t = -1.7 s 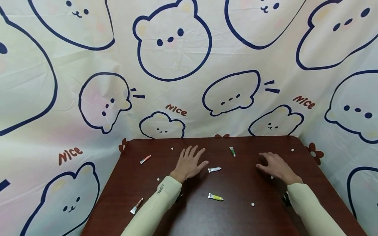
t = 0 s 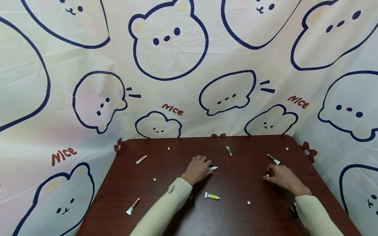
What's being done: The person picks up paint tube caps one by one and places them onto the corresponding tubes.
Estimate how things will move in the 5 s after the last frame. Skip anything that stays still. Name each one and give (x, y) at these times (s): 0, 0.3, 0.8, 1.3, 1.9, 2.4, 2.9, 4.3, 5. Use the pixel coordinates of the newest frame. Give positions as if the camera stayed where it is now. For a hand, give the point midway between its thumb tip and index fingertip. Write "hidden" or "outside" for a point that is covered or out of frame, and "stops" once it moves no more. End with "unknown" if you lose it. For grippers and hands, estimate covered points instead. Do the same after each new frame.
white paint tube: (213, 168) (213, 168) (213, 168) (214, 168) (215, 168) (215, 168) (217, 168) (219, 171) (221, 173)
small white cap: (268, 175) (267, 176) hidden hidden hidden (258, 172) (256, 172) (249, 173) (244, 175)
left hand: (208, 168) (208, 169) (208, 168) (208, 168) (209, 169) (209, 168) (211, 168) (212, 171) (214, 174)
right hand: (262, 175) (263, 178) (263, 177) (261, 176) (259, 175) (255, 174) (252, 174) (244, 175) (239, 177)

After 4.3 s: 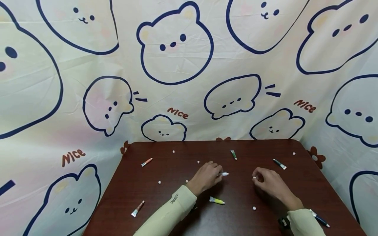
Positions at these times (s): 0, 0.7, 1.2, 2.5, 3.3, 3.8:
white paint tube: (223, 174) (225, 177) (228, 178) (232, 186) stops
small white cap: (255, 178) (249, 179) (247, 180) (239, 186) stops
left hand: (217, 175) (219, 177) (221, 179) (225, 186) stops
right hand: (250, 180) (244, 181) (242, 181) (235, 188) stops

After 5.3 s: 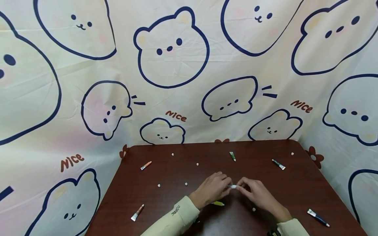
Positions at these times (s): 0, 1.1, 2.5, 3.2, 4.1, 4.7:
white paint tube: (232, 186) (233, 186) (230, 192) (229, 194) (226, 193) (226, 193)
left hand: (227, 188) (228, 187) (224, 191) (223, 193) (215, 189) (206, 186)
right hand: (233, 187) (234, 186) (239, 184) (244, 183) (249, 177) (252, 173)

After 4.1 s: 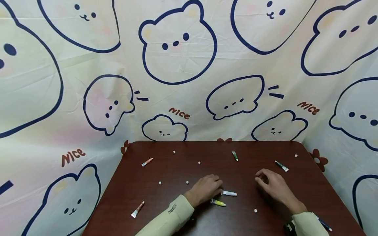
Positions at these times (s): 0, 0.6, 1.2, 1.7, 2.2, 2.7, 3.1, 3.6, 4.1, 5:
left hand: (217, 189) (208, 185) (196, 181) (189, 180) (186, 180) (185, 180) stops
right hand: (252, 178) (255, 174) (259, 171) (261, 170) (268, 167) (272, 165) (274, 163) (275, 161) (276, 162) (277, 165)

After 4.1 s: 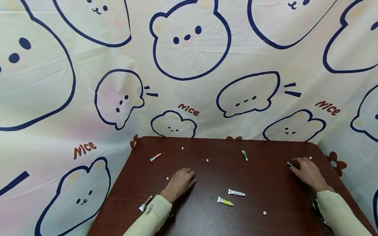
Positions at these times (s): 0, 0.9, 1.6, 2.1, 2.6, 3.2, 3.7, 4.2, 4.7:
dark green paint tube: (291, 165) (292, 165) (291, 165) (290, 168) (288, 170) (284, 171) (280, 173) (275, 174) (271, 177)
small white cap: (195, 179) (196, 179) (195, 177) (195, 177) (197, 177) (200, 176) (201, 176) (203, 177) (206, 177)
left hand: (190, 179) (191, 180) (191, 178) (191, 177) (193, 177) (196, 177) (197, 177) (199, 177) (202, 178)
right hand: (289, 164) (289, 166) (287, 167) (286, 169) (283, 172) (280, 172) (275, 175) (270, 176) (265, 178)

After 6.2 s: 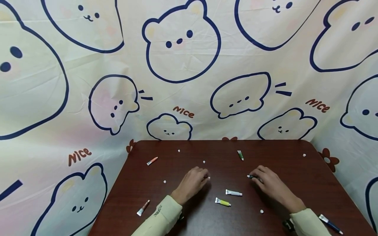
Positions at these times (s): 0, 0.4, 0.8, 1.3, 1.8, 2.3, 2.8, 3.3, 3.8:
dark green paint tube: (253, 176) (249, 178) (247, 179) (244, 181) (241, 183) (237, 185) (235, 186) (232, 187) (230, 187)
small white cap: (209, 178) (210, 178) (212, 179) (213, 179) (214, 180) (215, 181) (217, 184) (220, 185) (223, 186)
right hand: (248, 178) (244, 179) (242, 180) (239, 183) (237, 184) (233, 186) (230, 188) (227, 189) (226, 189)

